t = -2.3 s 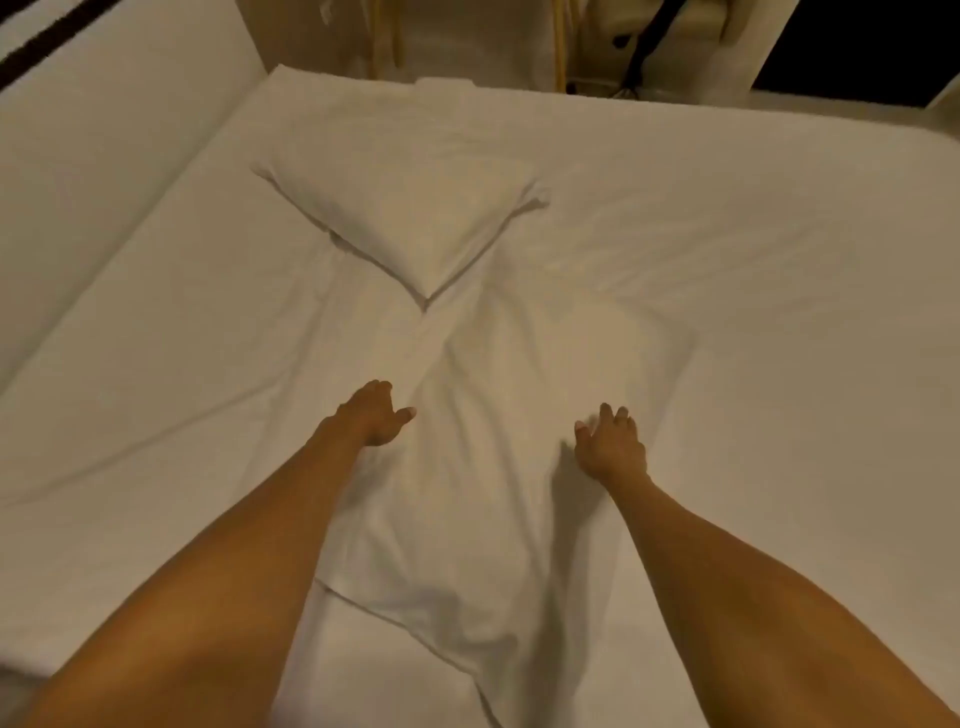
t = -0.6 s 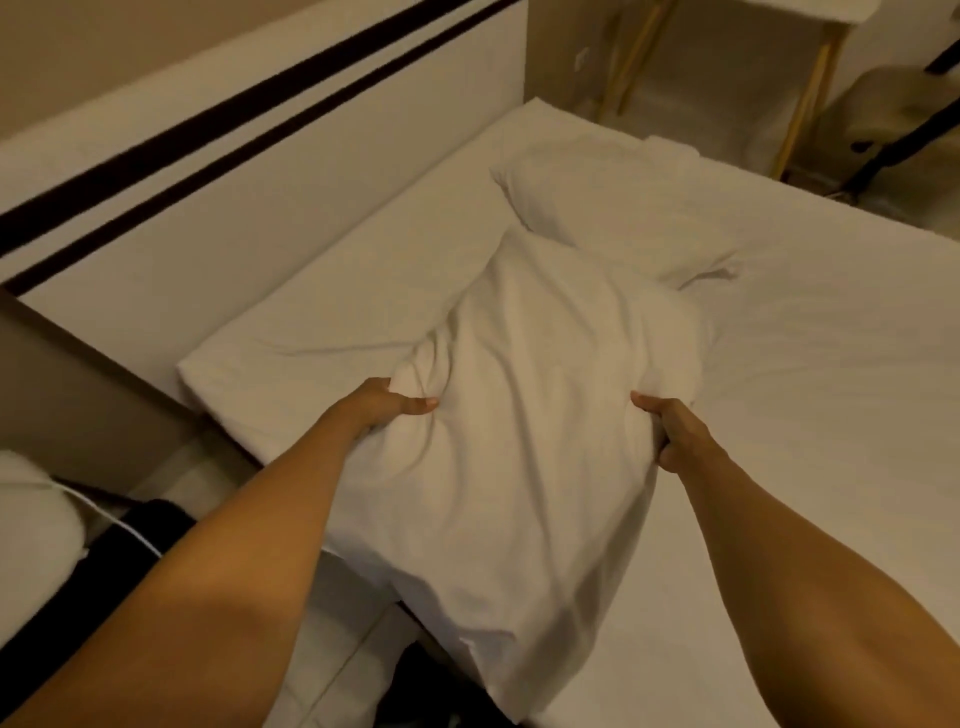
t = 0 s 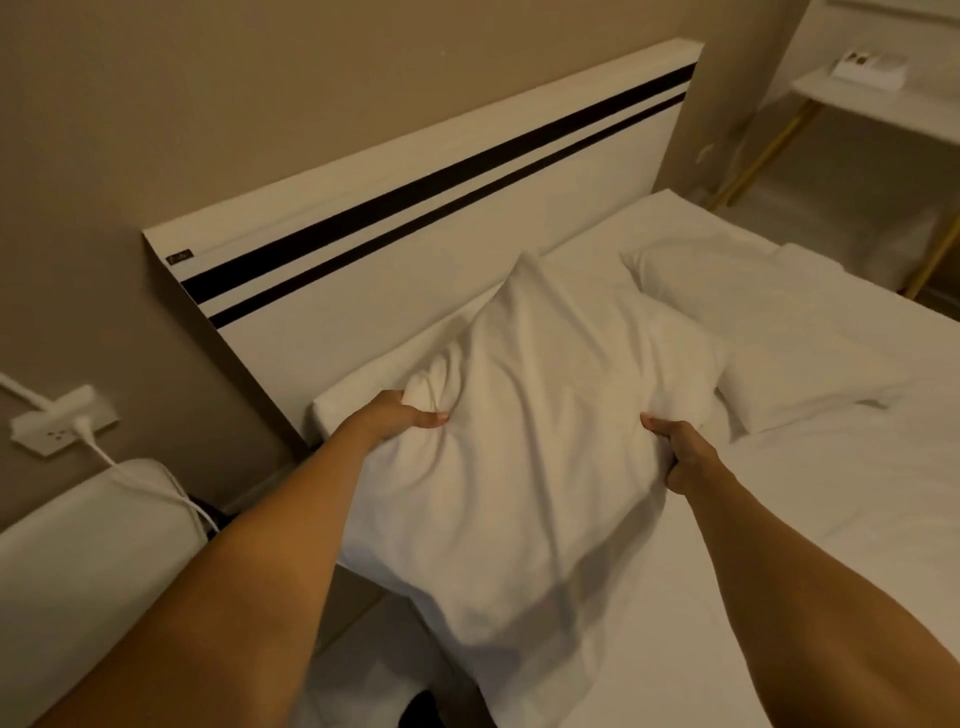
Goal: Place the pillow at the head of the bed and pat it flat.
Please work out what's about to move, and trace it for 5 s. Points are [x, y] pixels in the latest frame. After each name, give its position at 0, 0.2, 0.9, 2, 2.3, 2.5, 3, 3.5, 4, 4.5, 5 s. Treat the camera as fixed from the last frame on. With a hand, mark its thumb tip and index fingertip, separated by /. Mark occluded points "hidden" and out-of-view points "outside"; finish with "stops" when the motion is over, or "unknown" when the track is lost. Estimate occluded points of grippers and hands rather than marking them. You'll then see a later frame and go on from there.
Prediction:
white pillow: [528, 462] [490, 433] [479, 372] [482, 375] [483, 368] stops
left hand: [453, 416]/[431, 408] [415, 379]/[396, 371] [419, 323]/[408, 318] [418, 337]/[402, 335] [422, 319]/[403, 320] [437, 319]/[418, 311] [429, 342]/[404, 337] [428, 340]/[400, 341] [473, 406]/[441, 391] [488, 357]/[465, 356] [456, 410]/[429, 398]
right hand: [631, 419]/[646, 425] [584, 390]/[600, 399] [540, 344]/[550, 357] [532, 345]/[543, 374] [549, 336]/[579, 338] [522, 306]/[537, 296] [478, 311]/[476, 300] [488, 296]/[488, 281] [527, 328]/[528, 313] [490, 321]/[485, 308] [535, 317]/[543, 304]

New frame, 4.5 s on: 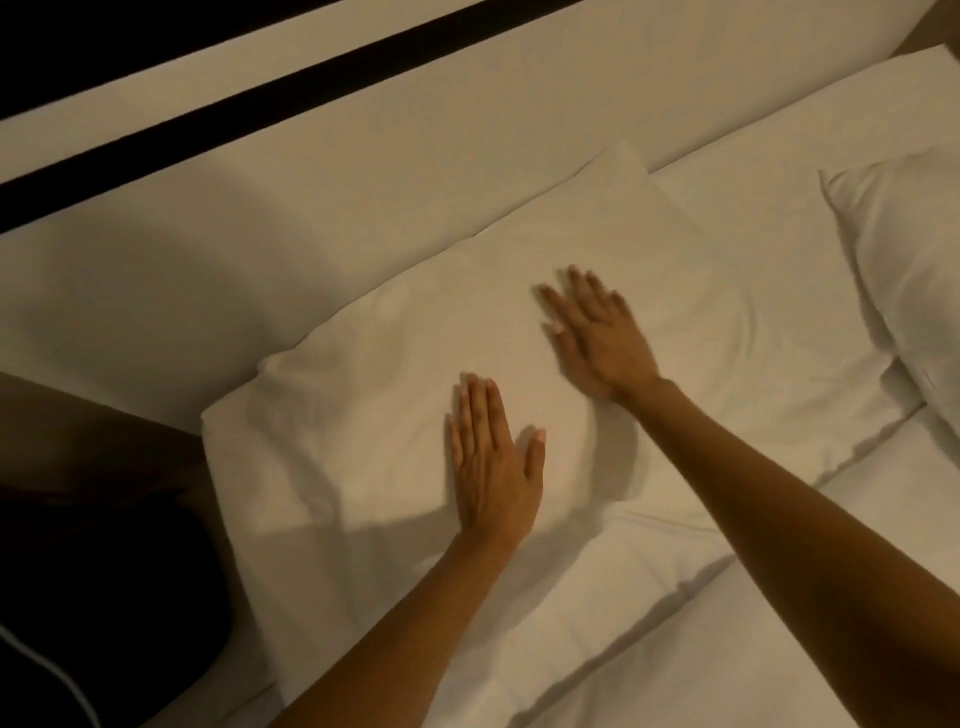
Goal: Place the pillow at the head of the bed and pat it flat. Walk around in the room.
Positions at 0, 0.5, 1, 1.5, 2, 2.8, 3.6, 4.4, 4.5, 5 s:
left hand: [535, 420]/[488, 391] [451, 503]/[406, 456] [427, 496]/[372, 449] [290, 345]/[218, 244] unknown
right hand: [554, 323]/[547, 286] [647, 310]/[667, 280] [749, 306]/[787, 286] [848, 228]/[903, 191] unknown

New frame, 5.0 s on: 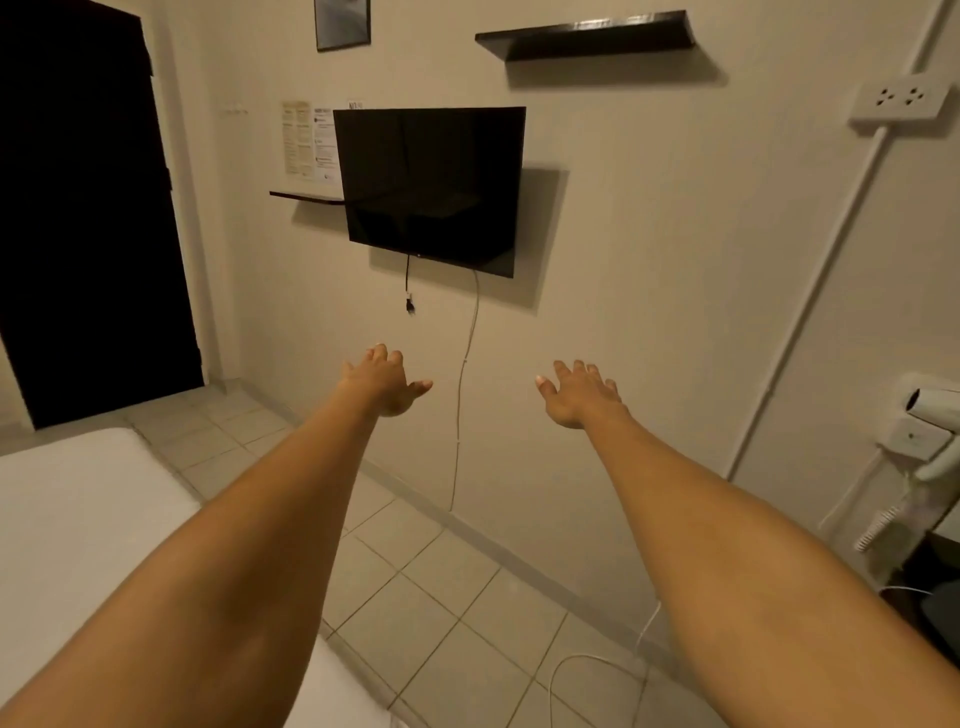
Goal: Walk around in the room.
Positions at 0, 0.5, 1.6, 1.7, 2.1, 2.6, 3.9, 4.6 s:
left hand: [427, 383]/[393, 351] [466, 338]/[434, 318] [370, 298]/[339, 285] [356, 295]/[325, 284] [285, 276]/[251, 267] [234, 262]/[204, 252] [79, 218]/[46, 207] outside
right hand: [541, 378]/[561, 361] [551, 334]/[563, 323] [414, 283]/[414, 276] [399, 282]/[397, 274] [330, 268]/[330, 262] [278, 253]/[279, 246] [118, 215]/[117, 208] [26, 207]/[17, 200]

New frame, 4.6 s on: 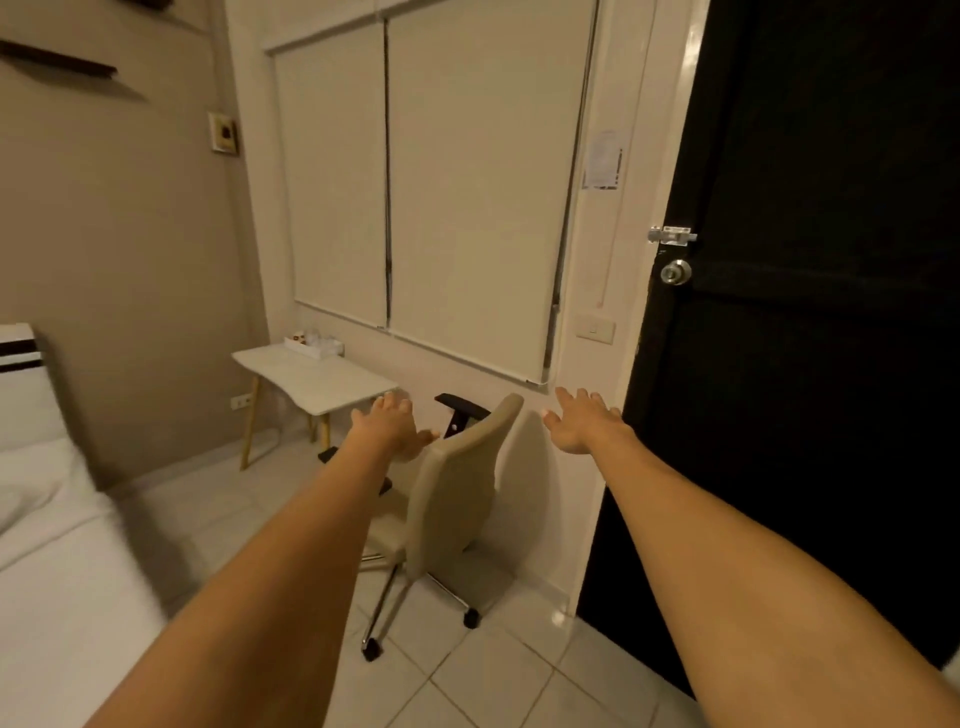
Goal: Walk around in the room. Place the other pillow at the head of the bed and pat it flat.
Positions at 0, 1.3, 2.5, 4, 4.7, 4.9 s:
white pillow: [22, 503] [22, 503] [22, 503] [22, 503] outside outside
left hand: [438, 430]/[404, 396] [199, 347]/[158, 338] outside outside outside outside
right hand: [544, 410]/[561, 385] [268, 321]/[273, 312] [63, 308]/[64, 301] outside outside outside

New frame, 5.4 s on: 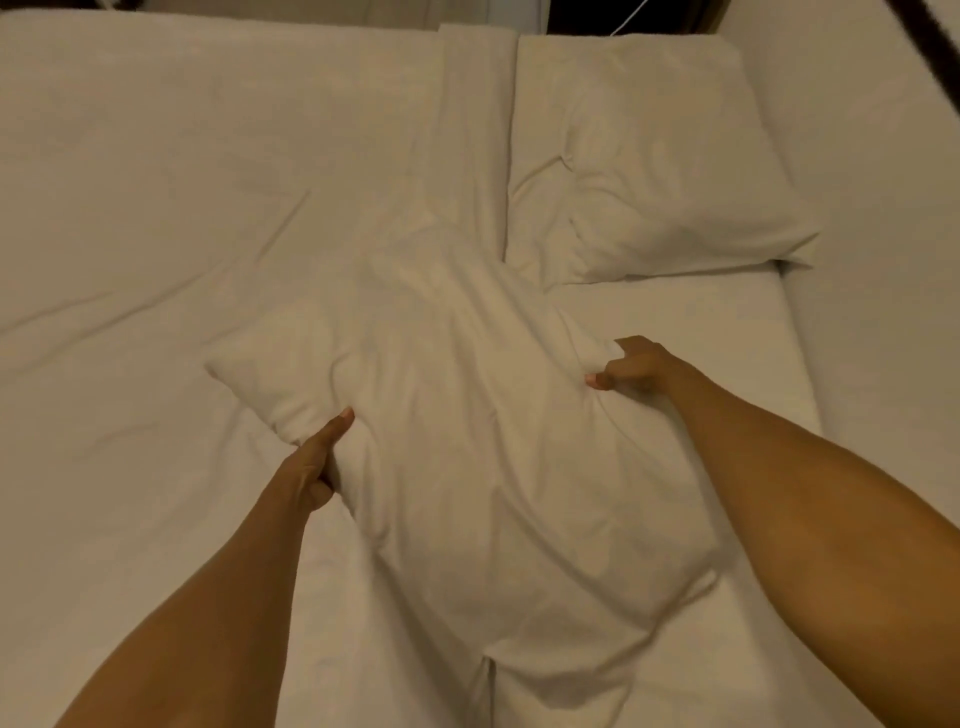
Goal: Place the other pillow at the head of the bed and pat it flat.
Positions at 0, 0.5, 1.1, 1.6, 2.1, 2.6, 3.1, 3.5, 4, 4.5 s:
white pillow: [480, 450] [623, 445] [763, 490] [732, 506] [732, 482] [762, 471] stops
left hand: [357, 409]/[354, 422] [492, 354]/[484, 361] [666, 349]/[652, 367] [642, 369]/[632, 379] [634, 356]/[625, 364] [646, 336]/[595, 336] [805, 390]/[822, 356] [796, 393]/[823, 368] [767, 394]/[787, 360] [712, 397]/[737, 372]
right hand: [584, 383]/[597, 360] [774, 429]/[799, 409] [948, 551]/outside [899, 520]/[941, 522] [893, 479]/[929, 486] [916, 493]/outside [857, 479]/[903, 482] [849, 535]/[902, 555] [829, 530]/[890, 553] [749, 562]/[796, 581]

